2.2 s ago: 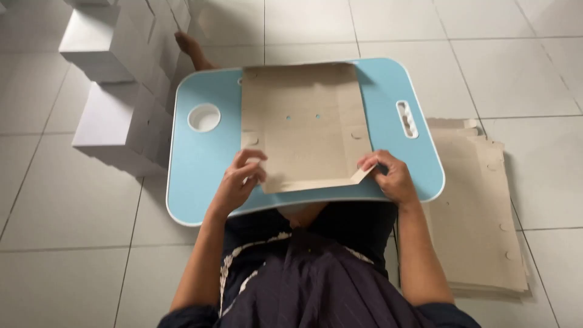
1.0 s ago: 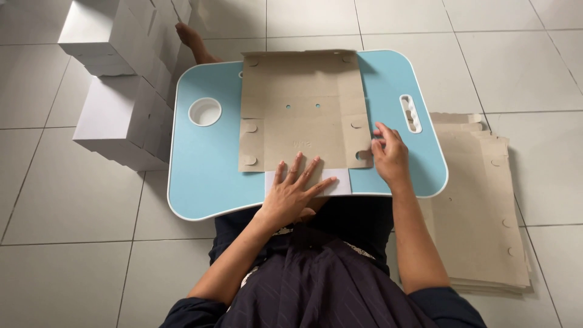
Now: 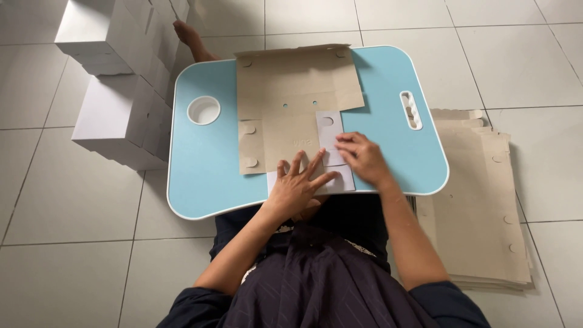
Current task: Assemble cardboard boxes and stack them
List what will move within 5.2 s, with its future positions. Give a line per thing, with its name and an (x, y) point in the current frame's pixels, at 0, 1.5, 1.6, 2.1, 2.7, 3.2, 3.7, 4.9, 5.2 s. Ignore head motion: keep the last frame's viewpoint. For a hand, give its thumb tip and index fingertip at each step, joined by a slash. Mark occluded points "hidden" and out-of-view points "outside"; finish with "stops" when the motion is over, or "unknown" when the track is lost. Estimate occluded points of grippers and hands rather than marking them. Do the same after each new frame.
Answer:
left hand: (314, 206)/(336, 174) (245, 149)/(242, 126) (242, 142)/(241, 122) (247, 125)/(247, 103) (274, 113)/(280, 112) (248, 93)/(238, 77) (270, 93)/(272, 84) (272, 91)/(266, 66) (272, 89)/(268, 69)
right hand: (340, 152)/(334, 144) (308, 97)/(323, 80) (308, 96)/(323, 80) (309, 95)/(323, 80) (307, 95)/(321, 79) (305, 97)/(317, 84) (322, 89)/(316, 86) (308, 78)/(311, 62) (309, 77)/(313, 59)

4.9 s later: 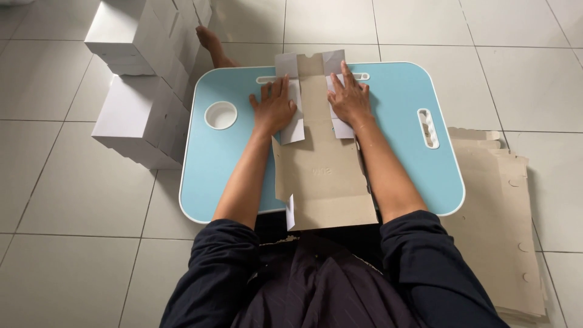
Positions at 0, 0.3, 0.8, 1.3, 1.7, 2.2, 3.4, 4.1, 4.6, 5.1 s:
white and brown cardboard box: (319, 141) (319, 140) (319, 138) (318, 139) (324, 136) (326, 133) (322, 128) (320, 122) (309, 115) (311, 113)
left hand: (291, 102)/(287, 78) (291, 100)/(288, 80) (289, 95)/(294, 64) (272, 89)/(272, 66) (286, 218)/(275, 179) (317, 217)/(306, 183) (282, 176)/(280, 176) (350, 194)/(350, 179) (334, 172)/(335, 163) (345, 172)/(350, 166)
right hand: (328, 91)/(332, 76) (328, 90)/(333, 73) (329, 87)/(334, 70) (346, 73)/(352, 54) (377, 236)/(378, 175) (346, 213)/(353, 184) (361, 181)/(365, 184) (350, 164)/(357, 175) (355, 163)/(365, 142) (350, 157)/(351, 151)

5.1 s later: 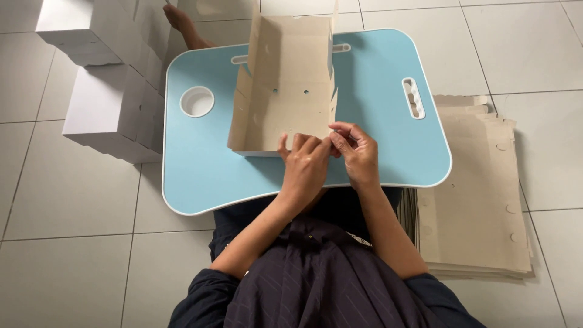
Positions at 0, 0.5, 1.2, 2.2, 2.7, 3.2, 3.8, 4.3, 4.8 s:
white and brown cardboard box: (287, 89) (309, 93) (317, 90) (313, 85) (302, 88) (300, 82) stops
left hand: (326, 149)/(331, 143) (276, 138)/(280, 123) (285, 149)/(281, 133) (279, 135)/(268, 122) (262, 129)/(261, 110) (269, 114)/(267, 98) (327, 46)/(335, 42) (331, 78)/(343, 67) (331, 83)/(341, 69)
right hand: (330, 133)/(331, 127) (368, 119)/(369, 116) (299, 156)/(300, 148) (287, 149)/(287, 138) (346, 81)/(348, 78) (346, 81)/(350, 95) (355, 72)/(367, 89) (361, 66)/(362, 78) (354, 66)/(354, 77)

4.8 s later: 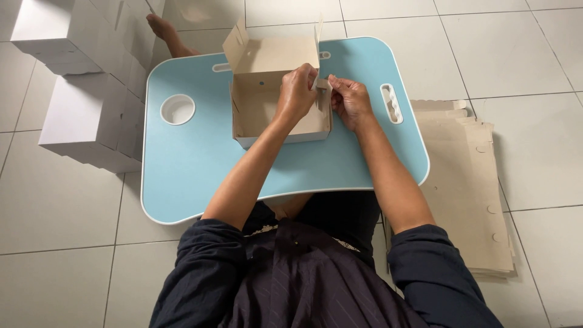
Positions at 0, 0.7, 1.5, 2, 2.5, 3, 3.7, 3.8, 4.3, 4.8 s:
white and brown cardboard box: (279, 91) (279, 93) (284, 91) (290, 90) (293, 90) (291, 90) (282, 87) (286, 89) (275, 91) (275, 95)
left hand: (305, 93)/(315, 79) (316, 102)/(320, 87) (242, 93)/(238, 88) (242, 93)/(242, 86) (245, 93)/(241, 84) (246, 89)/(243, 78) (233, 94)/(228, 62) (241, 97)/(240, 68) (231, 72)/(215, 58) (233, 73)/(227, 69)
right hand: (327, 75)/(329, 87) (322, 79)/(325, 84) (270, 76)/(270, 78) (263, 93)/(252, 94) (263, 95)/(258, 84) (256, 97)/(253, 88) (331, 46)/(329, 39) (326, 45)/(318, 42) (318, 59)/(307, 70) (298, 78)/(323, 59)

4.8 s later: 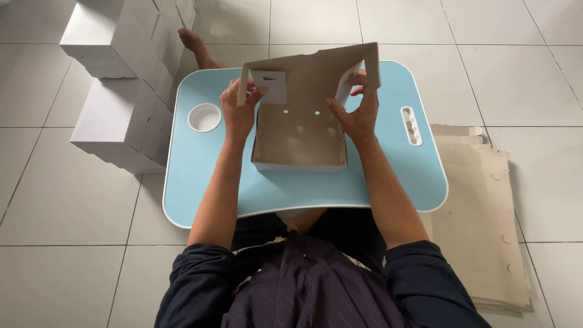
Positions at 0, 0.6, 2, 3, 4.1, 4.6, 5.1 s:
white and brown cardboard box: (302, 111) (292, 108) (280, 97) (275, 101) (297, 103) stops
left hand: (264, 87)/(259, 83) (358, 102)/(334, 84) (318, 96)/(319, 97) (320, 99)/(322, 89) (270, 105)/(241, 82) (282, 122)/(255, 91) (257, 102)/(253, 103)
right hand: (327, 97)/(352, 80) (313, 100)/(333, 85) (336, 94)/(330, 90) (325, 98)/(326, 90) (327, 102)/(315, 104) (274, 80)/(301, 94) (280, 80)/(285, 86)

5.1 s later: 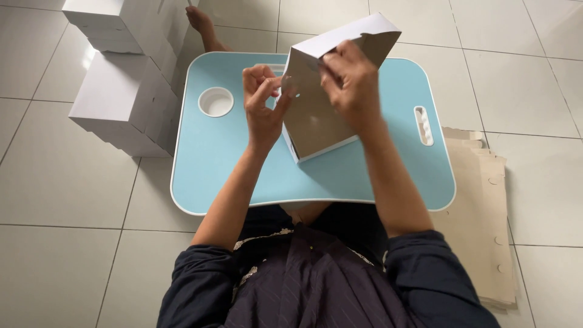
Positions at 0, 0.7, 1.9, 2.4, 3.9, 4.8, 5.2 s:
white and brown cardboard box: (332, 91) (343, 88) (324, 93) (318, 90) (317, 100) (313, 89) (303, 79)
left hand: (294, 86)/(289, 88) (300, 84)/(299, 84) (286, 85)/(263, 45) (263, 78)/(270, 68) (240, 99)/(273, 59) (278, 83)/(265, 62) (274, 80)/(259, 53)
right hand: (321, 66)/(325, 73) (309, 90)/(308, 86) (375, 106)/(386, 71) (367, 82)/(364, 90) (358, 91)/(355, 65) (349, 84)/(348, 65) (341, 78)/(343, 59)

